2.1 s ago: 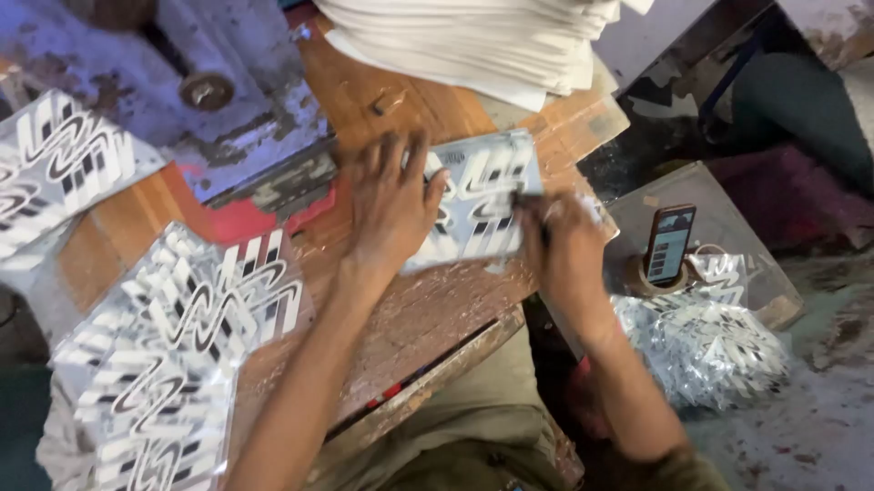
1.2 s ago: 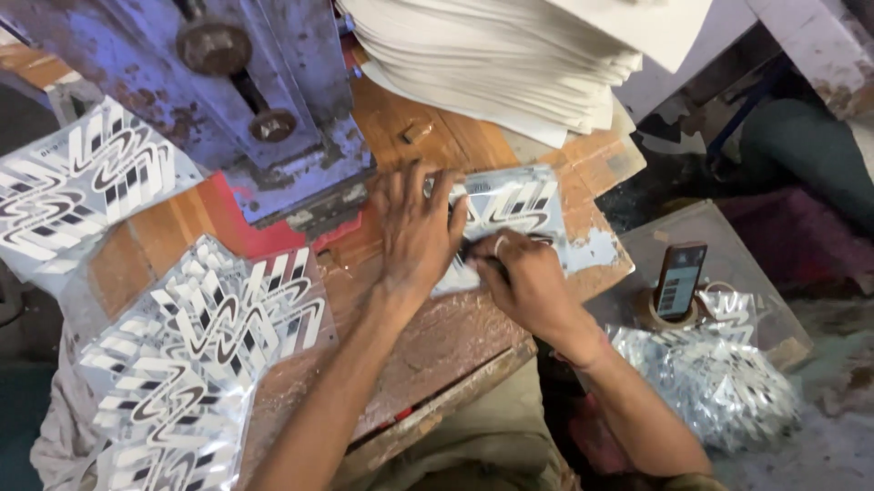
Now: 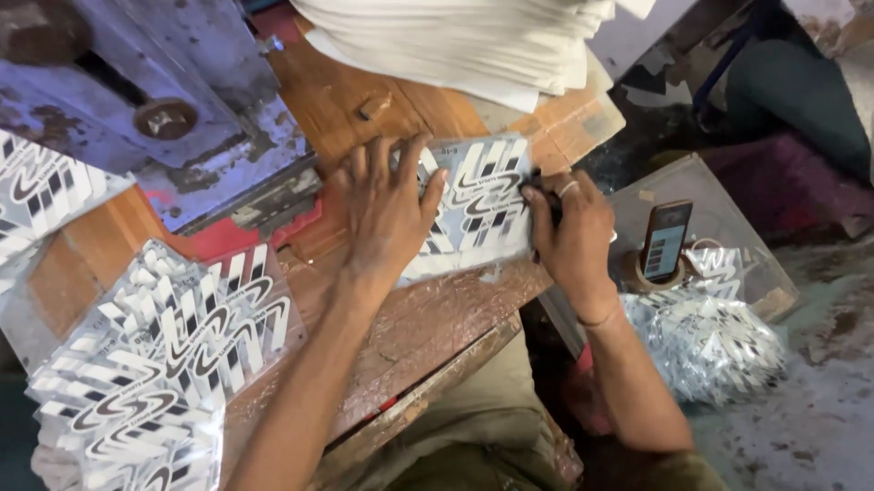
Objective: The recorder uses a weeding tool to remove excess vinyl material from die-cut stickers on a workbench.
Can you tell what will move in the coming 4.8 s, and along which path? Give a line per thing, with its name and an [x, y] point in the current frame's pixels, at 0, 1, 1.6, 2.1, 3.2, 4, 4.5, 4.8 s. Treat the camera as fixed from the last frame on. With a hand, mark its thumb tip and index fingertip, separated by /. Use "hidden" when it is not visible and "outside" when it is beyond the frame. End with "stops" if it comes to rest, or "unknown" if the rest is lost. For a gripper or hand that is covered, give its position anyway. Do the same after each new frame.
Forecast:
black wiping cloth: [542, 195] [572, 171] [514, 203] [464, 213] [566, 236] [468, 186] [526, 297] [544, 297]
printed sticker sheet: [451, 207] [435, 219] [163, 375] [163, 375] hidden hidden hidden hidden
printed sticker sheet: hidden hidden hidden hidden [449, 205] [449, 205] [442, 221] [188, 346]
left hand: [446, 176]/[422, 140] [408, 224]/[415, 194] [416, 206]/[377, 146] [430, 179]/[420, 148] [260, 330]/[206, 298] [437, 186]/[427, 145] [421, 205]/[418, 198] [123, 377]/[103, 360]
right hand: [531, 190]/[539, 190] [551, 159]/[550, 155] [509, 199]/[514, 187] [477, 217]/[474, 208] [559, 225]/[566, 214] [469, 185]/[467, 179] [516, 290]/[518, 285] [546, 287]/[545, 283]

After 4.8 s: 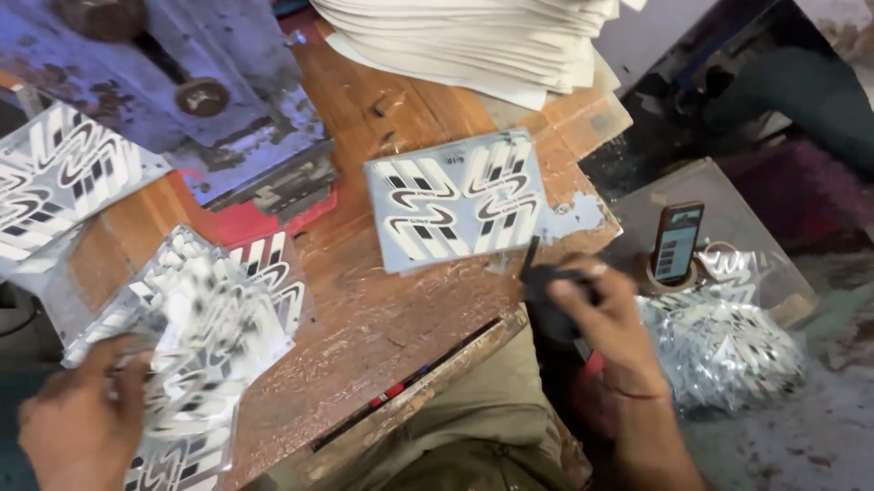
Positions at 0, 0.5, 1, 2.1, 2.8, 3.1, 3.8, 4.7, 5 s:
black wiping cloth: [553, 297] [470, 293] [538, 185] [461, 151] [621, 201] [582, 242] [485, 240] [581, 244] [618, 269]
printed sticker sheet: [205, 334] [181, 353] [181, 353] [181, 353] hidden hidden hidden hidden hidden
printed sticker sheet: [457, 203] [457, 203] [457, 203] [457, 203] [260, 333] [179, 348] [179, 348] [179, 348] hidden
printed sticker sheet: hidden hidden hidden hidden [456, 198] [456, 198] [456, 198] [445, 211] [202, 340]
left hand: [143, 361]/[125, 344] [436, 195]/[399, 139] [437, 194]/[426, 152] [441, 200]/[427, 157] [222, 347]/[212, 319] [271, 307]/[232, 274] [445, 177]/[434, 147] [414, 203]/[406, 192] [197, 343]/[176, 319]
right hand: [555, 287]/[554, 284] [488, 330]/[470, 302] [516, 176]/[542, 183] [460, 161]/[467, 160] [626, 200]/[628, 195] [583, 238]/[601, 217] [490, 231]/[491, 220] [586, 222]/[591, 208] [631, 267]/[631, 254]

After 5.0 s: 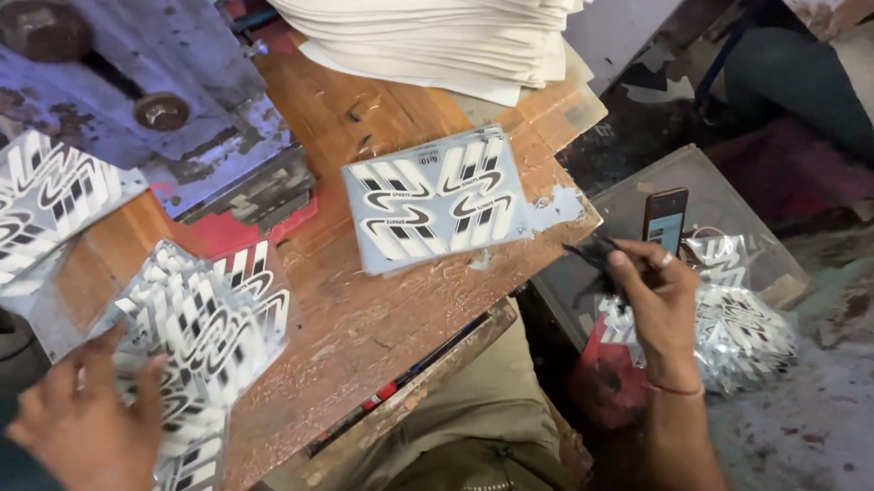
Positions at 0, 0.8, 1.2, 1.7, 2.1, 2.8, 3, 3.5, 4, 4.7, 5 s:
black wiping cloth: [601, 262] [484, 229] [440, 199] [570, 282] [500, 229] [447, 172] [434, 222] [577, 282] [501, 231] [450, 189] [547, 339]
printed sticker sheet: [184, 355] [162, 368] [162, 368] hidden hidden hidden hidden hidden hidden hidden hidden
printed sticker sheet: [434, 202] [434, 202] [434, 202] [192, 353] [165, 371] [165, 371] [165, 371] hidden hidden hidden hidden
printed sticker sheet: hidden hidden hidden [436, 208] [436, 208] [436, 208] [436, 208] [183, 339] [157, 363] stops
printed sticker sheet: hidden hidden hidden hidden hidden hidden hidden [435, 198] [435, 198] [435, 198] [331, 292]
left hand: [181, 357]/[158, 335] [416, 175]/[408, 149] [413, 168]/[404, 154] [150, 356]/[130, 341] [426, 182]/[398, 142] [421, 184]/[407, 164] [416, 180]/[404, 162] [153, 340]/[144, 329] [425, 166]/[402, 132] [421, 180]/[413, 160] [290, 290]/[294, 266]
right hand: [613, 259]/[613, 246] [483, 225]/[487, 223] [440, 206]/[439, 201] [582, 271]/[579, 256] [501, 218]/[503, 205] [438, 169]/[441, 167] [434, 219]/[430, 206] [577, 269]/[576, 252] [499, 223]/[503, 212] [441, 180]/[447, 176] [531, 318]/[528, 307]

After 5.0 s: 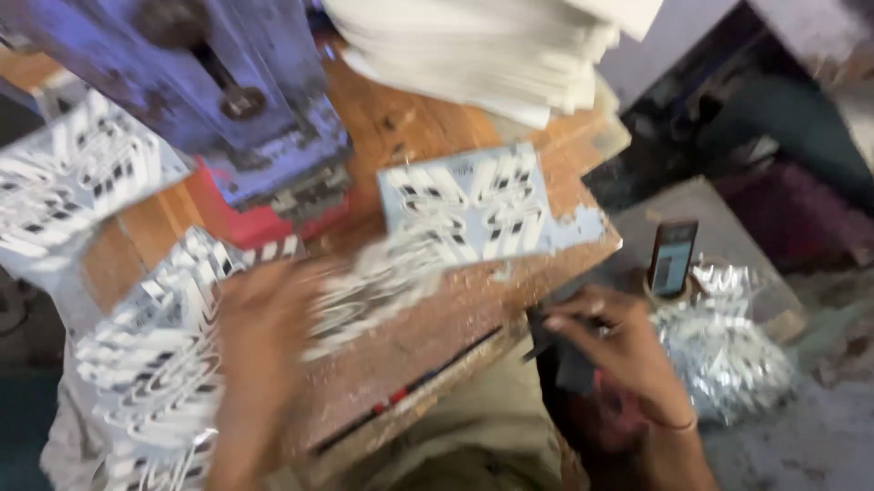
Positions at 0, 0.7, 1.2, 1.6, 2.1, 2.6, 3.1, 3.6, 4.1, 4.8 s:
black wiping cloth: [564, 348] [525, 244] [490, 258] [479, 227] [587, 290] [530, 223] [489, 267] [471, 301] [567, 259] [514, 233]
printed sticker sheet: [355, 293] [173, 364] [173, 364] [173, 364] hidden hidden hidden hidden hidden hidden
printed sticker sheet: [467, 209] [467, 209] [467, 209] [467, 209] [189, 359] [173, 356] [173, 356] [173, 356] hidden hidden
printed sticker sheet: hidden hidden hidden hidden [455, 211] [455, 211] [455, 211] [452, 222] [184, 348] [184, 348]
left hand: [315, 289]/[321, 265] [456, 192]/[431, 154] [452, 191]/[438, 156] [444, 189]/[435, 157] [147, 376]/[131, 366] [442, 187]/[420, 150] [441, 190]/[430, 166] [437, 193]/[423, 182] [216, 320]/[178, 304] [447, 189]/[429, 157]
right hand: [549, 327]/[546, 316] [524, 228]/[532, 228] [477, 243]/[482, 234] [471, 223]/[489, 225] [600, 269]/[597, 254] [522, 224]/[527, 211] [488, 250]/[502, 250] [470, 277]/[468, 273] [581, 244]/[585, 231] [514, 223]/[526, 224]

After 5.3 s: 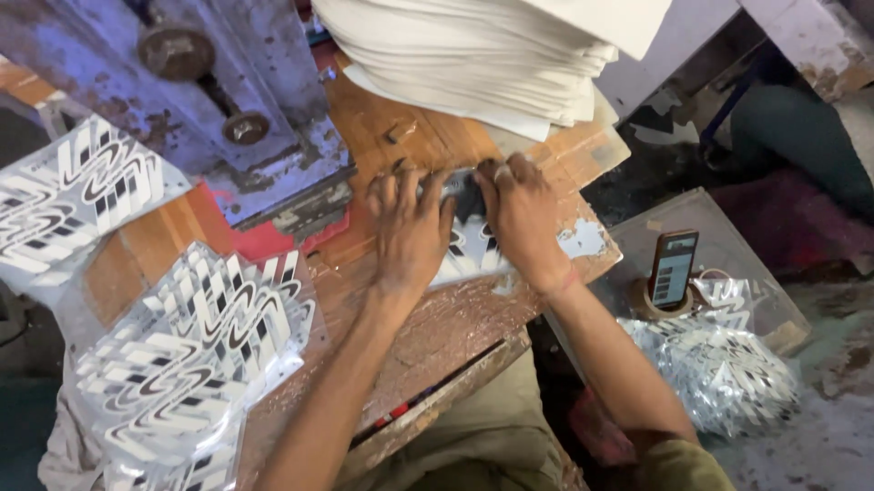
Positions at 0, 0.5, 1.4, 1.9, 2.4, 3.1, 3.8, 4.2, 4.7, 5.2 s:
black wiping cloth: [468, 195] [590, 316] [530, 226] [479, 199] [568, 318] [522, 243] [472, 242] [584, 329] [534, 202] [529, 223]
printed sticker sheet: [462, 229] [226, 349] [195, 355] [195, 355] hidden hidden hidden hidden hidden hidden
printed sticker sheet: hidden [460, 222] [460, 222] [460, 222] [220, 346] [195, 356] [195, 356] hidden hidden hidden
printed sticker sheet: hidden hidden hidden hidden [458, 220] [458, 220] [458, 220] [243, 364] [191, 369] [191, 369]
left hand: [452, 198]/[443, 170] [187, 355]/[181, 339] [456, 194]/[440, 159] [448, 194]/[439, 167] [175, 358]/[157, 337] [449, 196]/[434, 165] [439, 191]/[432, 170] [199, 359]/[200, 344] [451, 191]/[424, 148] [450, 192]/[431, 153]
right hand: [476, 175]/[481, 171] [589, 304]/[588, 292] [534, 210]/[545, 199] [477, 182]/[486, 182] [579, 307]/[579, 293] [520, 219]/[525, 212] [465, 233]/[473, 232] [590, 317]/[588, 306] [524, 195]/[531, 185] [525, 212]/[536, 209]

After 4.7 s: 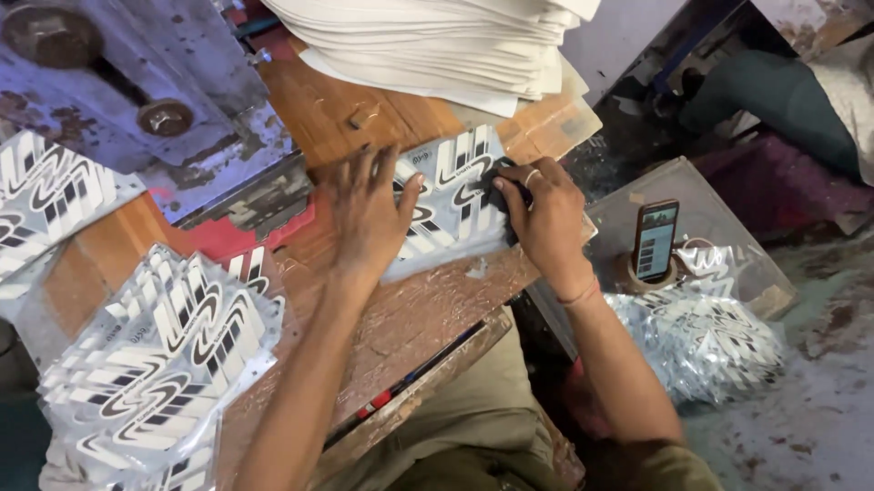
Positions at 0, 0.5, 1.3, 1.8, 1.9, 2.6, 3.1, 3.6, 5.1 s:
black wiping cloth: [508, 187] [505, 209] [469, 278] [540, 342] [540, 338] [507, 224] [477, 246] [446, 209] [508, 199]
printed sticker sheet: [434, 202] [434, 202] [434, 202] [418, 236] [351, 332] [194, 357] [194, 357] [194, 357] hidden
left hand: [424, 181]/[394, 138] [424, 182]/[403, 142] [417, 184]/[402, 153] [398, 226]/[393, 205] [309, 312]/[309, 279] [431, 166]/[412, 136] [423, 172]/[414, 147] [410, 167]/[411, 147] [430, 174]/[421, 144]
right hand: [498, 180]/[505, 170] [500, 198]/[512, 195] [468, 262]/[469, 256] [553, 325]/[551, 313] [555, 322]/[555, 311] [505, 215]/[515, 208] [470, 240]/[471, 228] [443, 193]/[451, 195] [503, 179]/[507, 175]

